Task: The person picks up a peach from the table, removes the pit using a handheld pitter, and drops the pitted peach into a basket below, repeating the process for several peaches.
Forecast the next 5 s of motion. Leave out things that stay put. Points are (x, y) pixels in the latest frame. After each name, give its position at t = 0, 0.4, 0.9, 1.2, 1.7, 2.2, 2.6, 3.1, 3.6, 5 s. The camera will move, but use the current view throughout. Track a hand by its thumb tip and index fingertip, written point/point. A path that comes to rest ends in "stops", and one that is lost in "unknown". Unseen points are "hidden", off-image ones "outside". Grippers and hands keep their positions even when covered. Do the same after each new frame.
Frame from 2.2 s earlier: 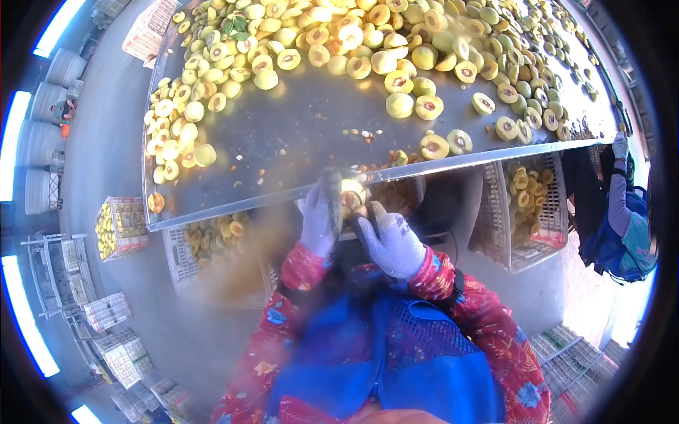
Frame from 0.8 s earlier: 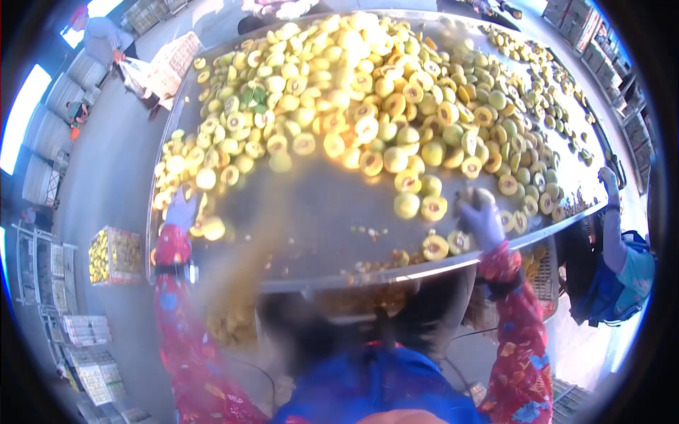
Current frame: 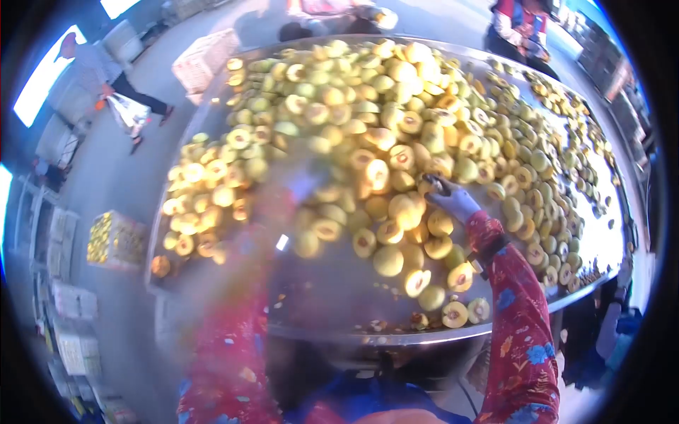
handheld peach pitter: (429, 183) (409, 243) (420, 354) (418, 364) (410, 376) (412, 375) (436, 369) (417, 369) (403, 377) (386, 384)
yellow peach half: hidden hidden hidden (377, 367) (384, 373) (390, 390) (415, 375) (390, 369) (386, 369) (380, 373)
sprig of green leaves: (317, 201) (334, 253) (368, 365) (387, 367) (398, 361) (397, 373) (367, 378) hidden hidden hidden
bunch of peach halves: (377, 223) (365, 296) (384, 293) stops
left hand: (330, 175)/(318, 159) (322, 268)/(329, 253) (354, 360)/(357, 317) (375, 388)/(376, 346) (375, 377)/(375, 353) (374, 392)/(377, 383) (357, 369)/(350, 355) (384, 367)/(391, 351) (382, 373)/(382, 353) (371, 368)/(377, 359)
right hand: (434, 197)/(434, 180) (414, 255)/(407, 229) (402, 366)/(402, 332) (398, 374)/(393, 361) (388, 389)/(396, 359) (391, 392)/(394, 377) (417, 381)/(424, 370) (405, 385)/(407, 373) (393, 388)/(400, 374) (381, 395)/(384, 391)

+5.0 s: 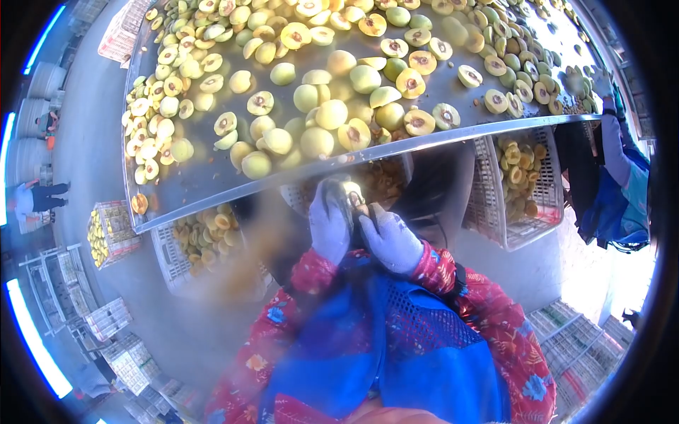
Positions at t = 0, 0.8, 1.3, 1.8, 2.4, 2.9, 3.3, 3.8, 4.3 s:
handheld peach pitter: (362, 209) (360, 219) (357, 202) (346, 181) (358, 158) (345, 181) (336, 199) (346, 209) (348, 195)
yellow-green peach half: (256, 164) (256, 164) (256, 164) (300, 177) (337, 180) (306, 173) (328, 189) (335, 189) hidden
left hand: (334, 188)/(341, 180) (351, 201)/(346, 178) (244, 179)/(215, 175) (274, 184)/(275, 166) (329, 206)/(305, 164) (259, 167)/(296, 153) (301, 181)/(314, 172) (323, 185)/(322, 171) (234, 173)/(210, 161)
right hand: (361, 223)/(364, 220) (371, 208)/(365, 233) (365, 189)/(355, 217) (336, 204)/(338, 167) (359, 172)/(342, 164) (348, 199)/(346, 172) (338, 217)/(347, 197) (353, 192)/(349, 219) (354, 197)/(347, 205)

